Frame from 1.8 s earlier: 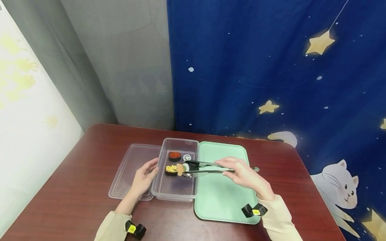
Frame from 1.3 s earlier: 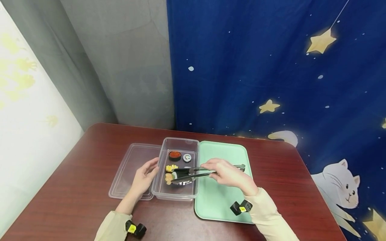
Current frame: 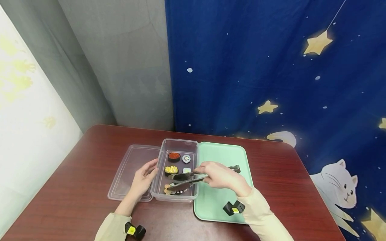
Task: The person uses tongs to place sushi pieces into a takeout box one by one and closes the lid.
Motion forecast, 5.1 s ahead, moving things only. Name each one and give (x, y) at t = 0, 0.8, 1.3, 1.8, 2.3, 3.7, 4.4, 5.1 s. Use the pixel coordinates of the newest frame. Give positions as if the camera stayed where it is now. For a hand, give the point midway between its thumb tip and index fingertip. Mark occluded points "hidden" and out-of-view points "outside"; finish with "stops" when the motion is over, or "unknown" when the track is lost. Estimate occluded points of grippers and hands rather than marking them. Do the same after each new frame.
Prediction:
metal tongs: (204, 175) (237, 161) (259, 167) (265, 175) (264, 179) stops
right hand: (197, 175) (236, 164) (259, 167) (263, 172) (264, 174) (185, 143) (140, 151) (127, 160)

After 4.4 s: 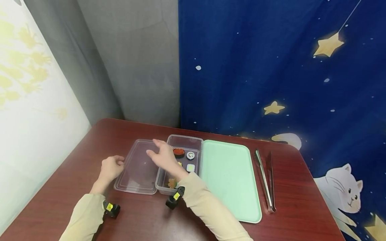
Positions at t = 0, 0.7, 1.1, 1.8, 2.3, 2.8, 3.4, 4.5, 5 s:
clear plastic lid: (141, 166) (133, 167) (129, 168) (123, 165) (123, 151) (121, 136) (121, 133) (161, 139) (177, 142)
left hand: (117, 163) (107, 166) (102, 167) (96, 165) (95, 152) (91, 143) (98, 139) (132, 138) (151, 140)
right hand: (146, 145) (133, 154) (138, 158) (141, 157) (143, 141) (142, 133) (149, 133) (181, 133) (196, 141)

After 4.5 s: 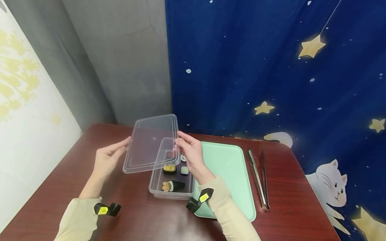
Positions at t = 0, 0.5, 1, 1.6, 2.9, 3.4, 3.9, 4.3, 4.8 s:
clear plastic lid: (153, 143) (169, 145) (179, 154) (176, 162) (175, 165) stops
left hand: (124, 143) (144, 144) (155, 153) (155, 160) (158, 142) stops
right hand: (173, 136) (188, 143) (196, 155) (194, 163) (195, 145) (191, 145) stops

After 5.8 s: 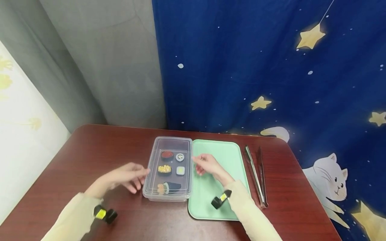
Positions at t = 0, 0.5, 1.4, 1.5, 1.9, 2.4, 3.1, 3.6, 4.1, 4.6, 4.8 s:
left hand: (144, 175) (142, 189) (141, 193) (141, 192) (141, 191) (140, 191) (140, 191) (140, 191) (140, 190) (143, 174) (149, 156)
right hand: (190, 161) (187, 182) (186, 190) (186, 189) (186, 189) (185, 190) (185, 189) (185, 196) (185, 196) (188, 169) (189, 153)

